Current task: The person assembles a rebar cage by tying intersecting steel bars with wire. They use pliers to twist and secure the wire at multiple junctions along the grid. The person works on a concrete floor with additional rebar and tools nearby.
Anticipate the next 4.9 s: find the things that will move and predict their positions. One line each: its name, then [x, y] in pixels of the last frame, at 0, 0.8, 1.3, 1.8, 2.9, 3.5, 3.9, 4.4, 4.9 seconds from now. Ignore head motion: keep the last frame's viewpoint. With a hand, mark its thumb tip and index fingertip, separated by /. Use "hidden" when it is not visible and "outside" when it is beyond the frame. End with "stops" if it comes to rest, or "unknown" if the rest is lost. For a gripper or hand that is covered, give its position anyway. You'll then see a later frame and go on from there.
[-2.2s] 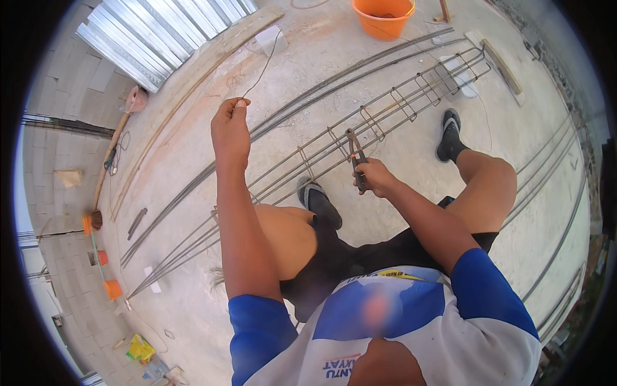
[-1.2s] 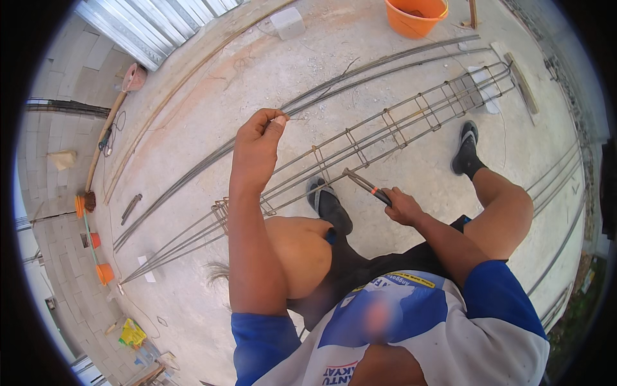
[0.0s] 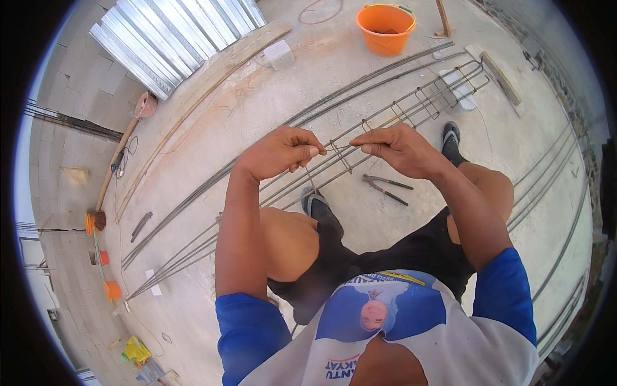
thin piece of tie wire: [337, 147] [347, 146] [344, 148] [341, 150] [342, 146] [330, 145] [334, 143] [329, 141] [344, 133]
left hand: [318, 152]/[321, 154] [338, 149]/[332, 150] [335, 145]/[332, 149] [329, 148]/[328, 153] [328, 145]/[329, 147] [336, 149]/[332, 148] [335, 147]/[324, 140] [334, 147]/[326, 140] [332, 149]/[332, 150]
right hand: [365, 149]/[355, 139] [364, 145]/[362, 144] [359, 147]/[356, 149] [353, 150]/[350, 152] [353, 143]/[356, 144] [328, 138]/[330, 138] [336, 136]/[337, 136] [331, 139]/[332, 138] [393, 201]/[399, 185]

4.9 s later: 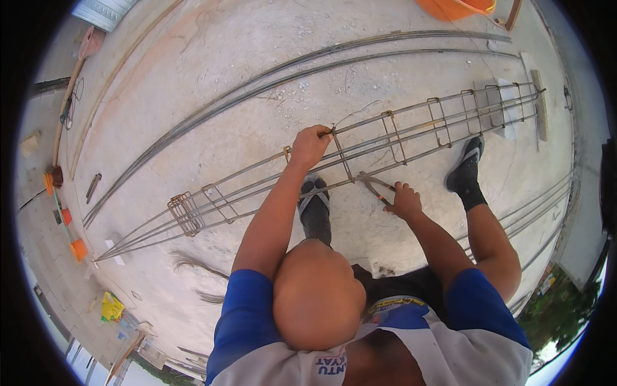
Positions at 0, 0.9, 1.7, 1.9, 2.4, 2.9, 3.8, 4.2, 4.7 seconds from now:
black pliers with orange bands: [380, 189] [342, 183] [348, 177] [349, 175] [369, 178] [377, 106] [342, 96] [349, 105] [342, 92]
thin piece of tie wire: [351, 113] [350, 114] [354, 114] [355, 114] [356, 115] [337, 101] [333, 124] hidden hidden
left hand: [330, 136]/[327, 132] [322, 139]/[327, 133] [323, 139]/[330, 132] [323, 139]/[330, 132] [328, 137]/[330, 133] [329, 125]/[330, 124] [333, 124]/[335, 122] [343, 114]/[339, 104] [359, 101]/[355, 108]
right hand: [387, 209]/[398, 191] [345, 206]/[346, 191] [352, 198]/[351, 183] [352, 197]/[352, 182] [385, 198]/[379, 179] [400, 105]/[375, 89] [353, 82]/[328, 77] [366, 91]/[365, 92] [345, 72]/[341, 65]

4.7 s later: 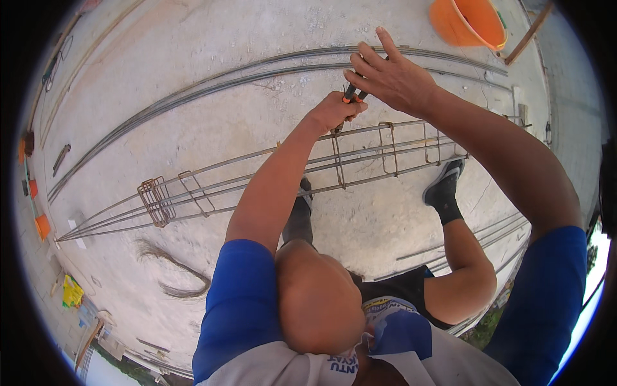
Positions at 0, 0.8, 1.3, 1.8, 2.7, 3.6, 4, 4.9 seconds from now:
black pliers with orange bands: [354, 96] [347, 110] [355, 113] [363, 117] [362, 115] hidden hidden [398, 121]
left hand: [366, 107]/[359, 113] [380, 110]/[374, 110] [400, 112]/[374, 87] [379, 129]/[359, 90] [377, 127]/[362, 100] [385, 105]/[369, 93] [362, 101]/[359, 90] [297, 135]/[287, 128]
right hand: [367, 77]/[365, 69] [373, 89]/[350, 79] [391, 105]/[384, 98] [398, 110]/[391, 107] [383, 108]/[379, 105] [372, 114]/[368, 101] [351, 88]/[342, 77] [427, 142]/[420, 120]

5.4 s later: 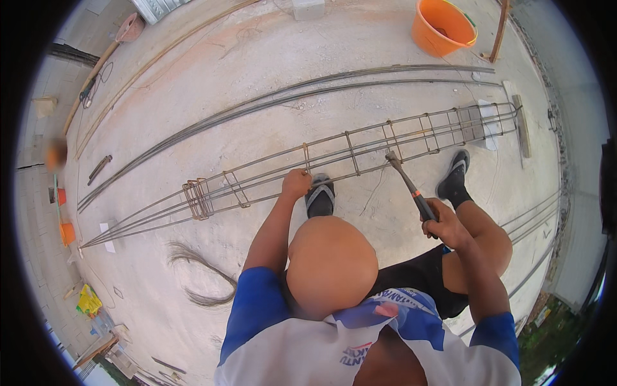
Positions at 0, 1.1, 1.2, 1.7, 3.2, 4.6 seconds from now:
black pliers with orange bands: [415, 192] [369, 224] [367, 208] [387, 149] [384, 156] [384, 156]
thin piece of tie wire: [374, 191] [289, 159] [275, 158] [286, 189] [279, 106] [245, 228]
left hand: [315, 176]/[308, 182] [280, 182]/[276, 174] [266, 176]/[262, 167] [277, 169]/[277, 164] [337, 292]/[333, 288] [215, 218]/[220, 219]
right hand: [428, 225]/[423, 206] [376, 265]/[356, 214] [374, 248]/[361, 206] [386, 170]/[396, 148] [303, 107]/[296, 109] [286, 248]/[280, 227]

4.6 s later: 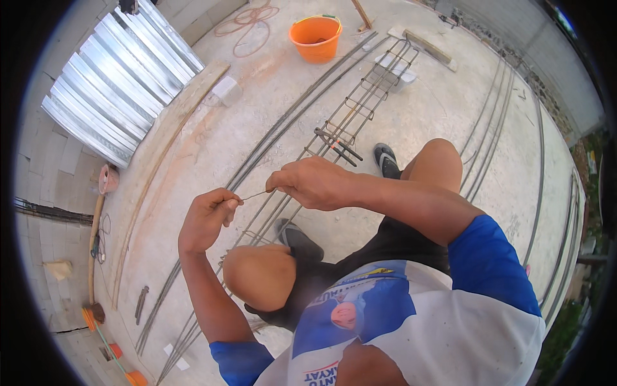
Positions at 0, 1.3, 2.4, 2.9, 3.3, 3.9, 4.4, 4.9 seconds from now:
thin piece of tie wire: [254, 196] [294, 178] [287, 181] [285, 178] [284, 178] [290, 182] stops
left hand: [234, 200]/[238, 205] [289, 178]/[290, 182] [289, 180]/[291, 183] [289, 179]/[289, 179] [288, 179]/[286, 177] [286, 183]/[287, 184] [291, 187]/[288, 188] [289, 189]/[287, 188]
right hand: [281, 191]/[272, 184] [306, 181]/[306, 181] [293, 186]/[298, 188] stops

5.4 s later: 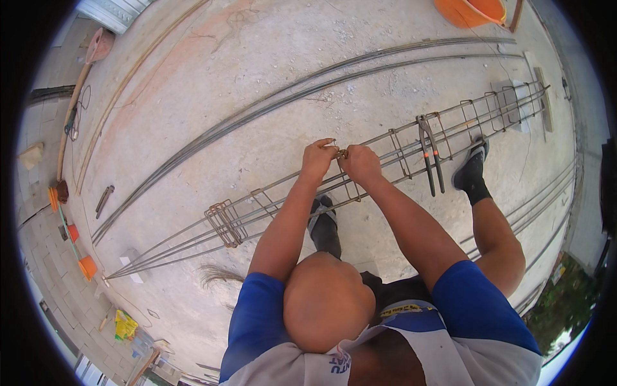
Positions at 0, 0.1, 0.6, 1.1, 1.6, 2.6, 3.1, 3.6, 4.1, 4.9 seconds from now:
black pliers with orange bands: [430, 152] [430, 152] [430, 152] [430, 152] [430, 152] [430, 152] [430, 152] [430, 152] [430, 152] [434, 134]
left hand: [337, 148]/[333, 142] [337, 148]/[334, 144] [336, 148]/[335, 145] [341, 160]/[345, 148] [343, 158]/[343, 151] [328, 141]/[327, 143] [335, 153]/[335, 145] [349, 167]/[343, 147] [349, 168]/[344, 150] [347, 158]/[342, 146]
right hand: [343, 158]/[350, 160] [343, 158]/[350, 159] [345, 157]/[353, 156] [348, 162]/[346, 158] [350, 159]/[345, 165] [337, 157]/[336, 156] [343, 155]/[350, 158] [346, 153]/[352, 152] [340, 153]/[343, 159] [431, 155]/[431, 162]

